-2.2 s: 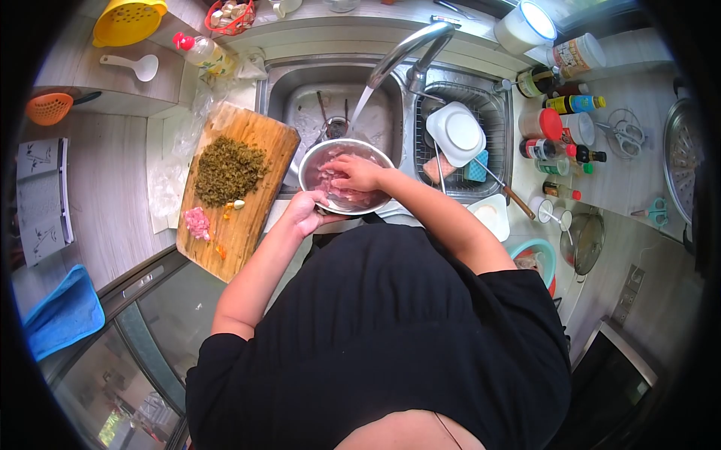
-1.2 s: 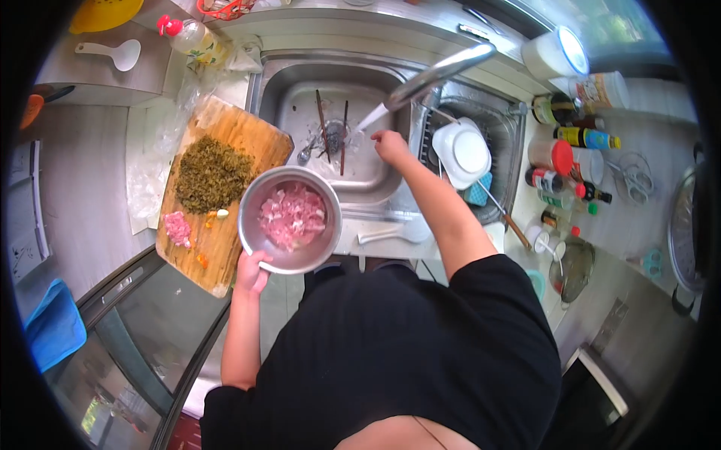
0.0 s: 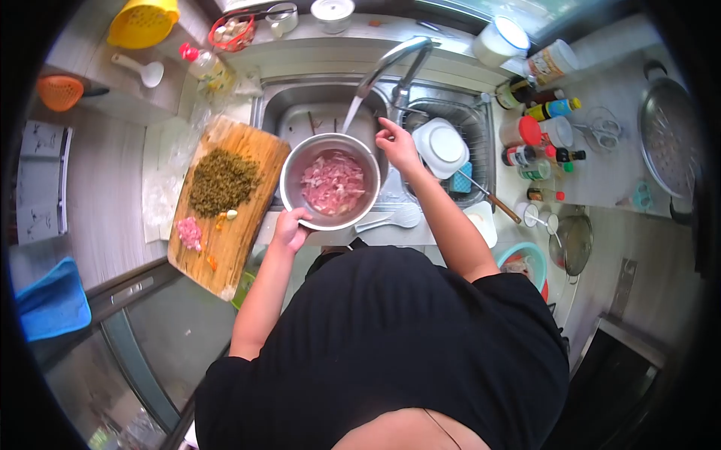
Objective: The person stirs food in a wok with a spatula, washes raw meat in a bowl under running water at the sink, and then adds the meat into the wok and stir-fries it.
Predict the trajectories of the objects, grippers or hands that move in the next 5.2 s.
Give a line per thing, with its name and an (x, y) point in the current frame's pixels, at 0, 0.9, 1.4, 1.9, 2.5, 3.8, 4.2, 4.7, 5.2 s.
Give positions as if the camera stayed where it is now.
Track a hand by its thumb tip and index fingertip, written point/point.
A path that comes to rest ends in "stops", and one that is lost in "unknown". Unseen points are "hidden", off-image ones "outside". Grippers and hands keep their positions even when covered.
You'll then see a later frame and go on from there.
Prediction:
steel bowl of sliced raw meat: (330, 181) (337, 184) (348, 201) (350, 201) (348, 209) (347, 186) (343, 177) (340, 181) (347, 140)
left hand: (308, 215)/(312, 199) (319, 213)/(326, 199) (332, 224)/(338, 210) (336, 220)/(342, 209) (335, 222)/(341, 215) (333, 197)/(340, 192) (327, 189)/(336, 185) (323, 191)/(330, 188) (327, 169)/(330, 161)
right hand: (377, 135)/(379, 123) (328, 198)/(312, 177) (335, 212)/(322, 189) (337, 213)/(325, 192) (339, 227)/(323, 206) (332, 206)/(319, 185) (330, 196)/(316, 176) (329, 203)/(315, 183) (393, 117)/(387, 110)

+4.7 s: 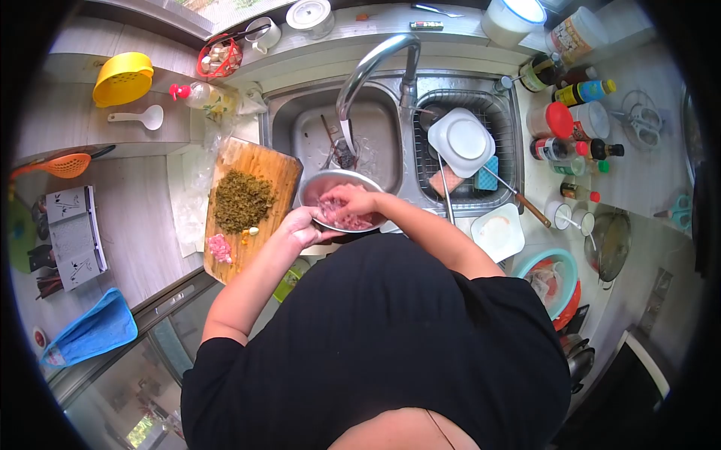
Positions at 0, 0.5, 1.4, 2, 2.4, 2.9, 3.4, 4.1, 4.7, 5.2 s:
steel bowl of sliced raw meat: (342, 201) (351, 152) (356, 141) (351, 143) (329, 197) (318, 225) (305, 215) (309, 233) (308, 242) (308, 242)
left hand: (323, 216)/(334, 208) (328, 191)/(335, 177) (327, 185)/(324, 161) (325, 187)/(321, 163) (307, 242)/(306, 222) (305, 264)/(305, 250) (293, 272)/(297, 263) (377, 332)/(378, 327) (407, 401)/(402, 397) (286, 322)/(285, 315)
right hand: (336, 222)/(323, 200) (389, 129)/(382, 121) (339, 151)/(327, 140) (404, 116)/(400, 114) (421, 104)/(417, 123) (401, 178)/(395, 169) (380, 197)/(374, 186) (451, 404)/(453, 401) (482, 435)/(487, 434) (490, 446)/(492, 449)

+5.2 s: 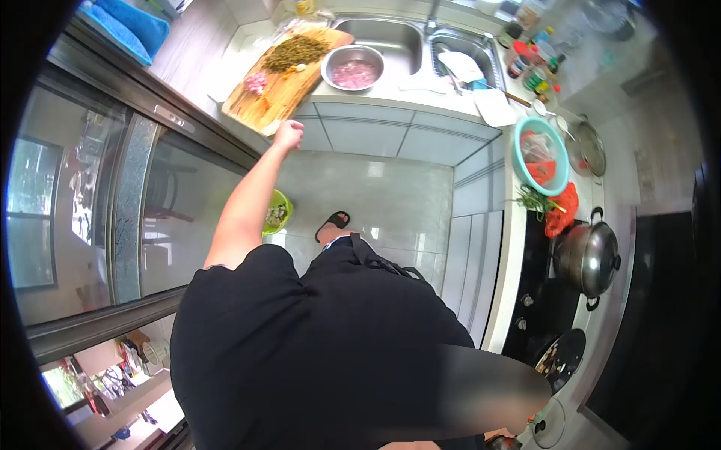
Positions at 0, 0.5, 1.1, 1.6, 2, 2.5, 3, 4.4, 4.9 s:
peeled garlic clove: (300, 67) (300, 67) (298, 63) (308, 46) (492, 146) (558, 311) (569, 333) hidden hidden
metal spatula: (530, 391) (530, 391) (530, 391) (530, 391) (530, 390) (529, 402) (535, 386) (542, 380) (521, 394)
browned food pieces: (548, 360) (548, 360) (548, 360) (548, 360) (548, 360) (550, 376) (556, 366) (554, 364) (554, 376)
left hand: (301, 133)/(303, 128) (289, 82)/(283, 74) (302, 68)/(301, 65) (311, 46)/(305, 44) (492, 152)/(490, 142) (555, 316)/(560, 307) (567, 336)/(573, 328) (586, 318)/(592, 319) (510, 251)/(516, 243)
right hand: (526, 414)/(527, 421) (530, 390)/(540, 398) (526, 366)/(542, 370) (486, 421)/(489, 432) (508, 417)/(514, 426) (520, 436)/(528, 430) (530, 415)/(534, 411) (535, 406)/(538, 403) (515, 437)/(519, 431)

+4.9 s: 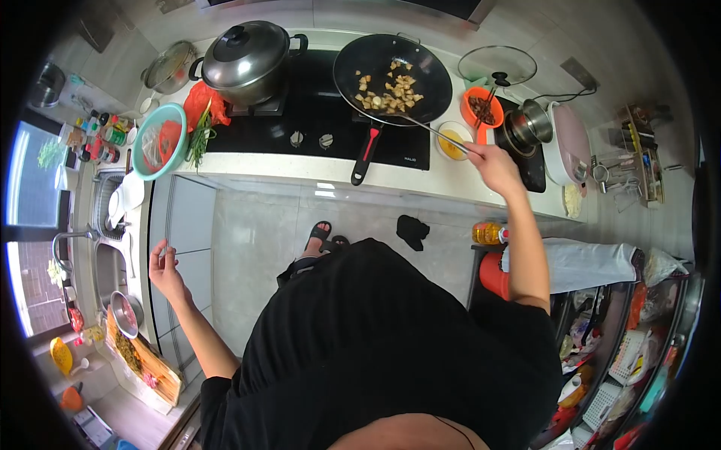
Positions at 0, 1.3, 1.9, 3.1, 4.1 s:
metal spatula: (428, 128) (432, 88) (410, 83) (415, 98) (415, 92)
browned food pieces: (389, 91) (382, 77) (378, 81) (383, 86) (383, 83)
left hand: (170, 248)/(165, 241) (161, 253)/(156, 245) (159, 241)/(154, 232) (161, 220)/(159, 212) (165, 223)/(162, 215)
right hand: (473, 154)/(467, 145) (460, 112)/(458, 104) (428, 105)/(428, 98) (448, 120)/(447, 115) (436, 111)/(433, 104)

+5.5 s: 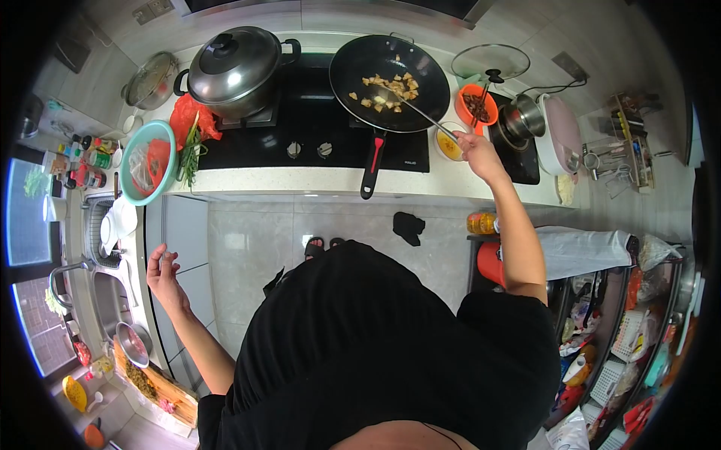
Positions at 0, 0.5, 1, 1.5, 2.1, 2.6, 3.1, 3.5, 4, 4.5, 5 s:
metal spatula: (419, 112) (430, 103) (435, 124) hidden hidden hidden hidden hidden (316, 207) (425, 120) (445, 111)
handful of diced raw meat: (167, 406) (167, 406) (167, 406) (167, 406) (166, 410) (166, 404) (165, 421) (155, 425) (97, 365) (219, 168) (269, 104)
left hand: (167, 255)/(163, 246) (168, 268)/(164, 254) (200, 361)/(193, 357) (174, 413)/(164, 418) (173, 405)/(158, 411) (168, 403)/(160, 402) (161, 422)/(158, 420) (149, 427)/(151, 430) (92, 371)/(90, 369) (206, 153)/(216, 149) (257, 87)/(279, 81)
right hand: (459, 140)/(454, 136) (441, 131)/(440, 113) (438, 128)/(451, 113) (264, 199)/(257, 176) (155, 320)/(132, 306) (167, 323)/(148, 306) (168, 320)/(151, 305) (177, 323)/(163, 311) (314, 315)/(310, 304) (437, 148)/(454, 132) (468, 145)/(465, 136)

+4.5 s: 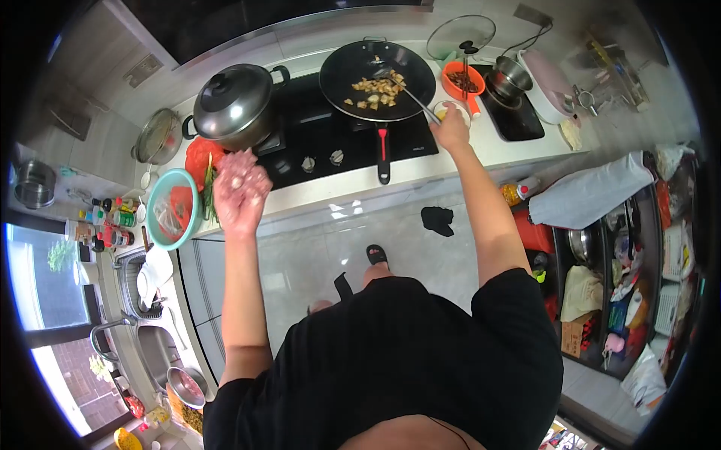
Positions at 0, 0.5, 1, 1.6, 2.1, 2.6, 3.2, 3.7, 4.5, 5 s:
metal spatula: (415, 99) (427, 82) (410, 77) (395, 82) (396, 88) (392, 94) (416, 87) (439, 87) (410, 94) (409, 94)
handful of diced raw meat: (242, 178) (274, 116) (235, 150) (234, 151) (236, 149) (241, 142) (343, 86) (370, 92) (369, 89) (365, 83)
browned food pieces: (379, 90) (379, 84) (375, 85) (374, 84) (375, 82) (374, 81) (387, 75) (387, 75) (389, 78) (391, 84)
left hand: (228, 166)/(236, 160) (260, 104)/(277, 96) (221, 142)/(235, 128) (220, 144)/(234, 130) (223, 141)/(237, 129) (230, 132)/(245, 122) (351, 75)/(348, 78) (377, 70)/(381, 63) (383, 157)/(379, 160) (382, 166)/(377, 166)
right hand: (435, 123)/(446, 104) (460, 109)/(455, 102) (436, 95)/(433, 90) (429, 104)/(426, 101) (428, 111)/(426, 108) (426, 120)/(423, 117) (453, 124)/(451, 118) (468, 137)/(466, 129) (442, 118)/(440, 113) (435, 116)/(434, 112)

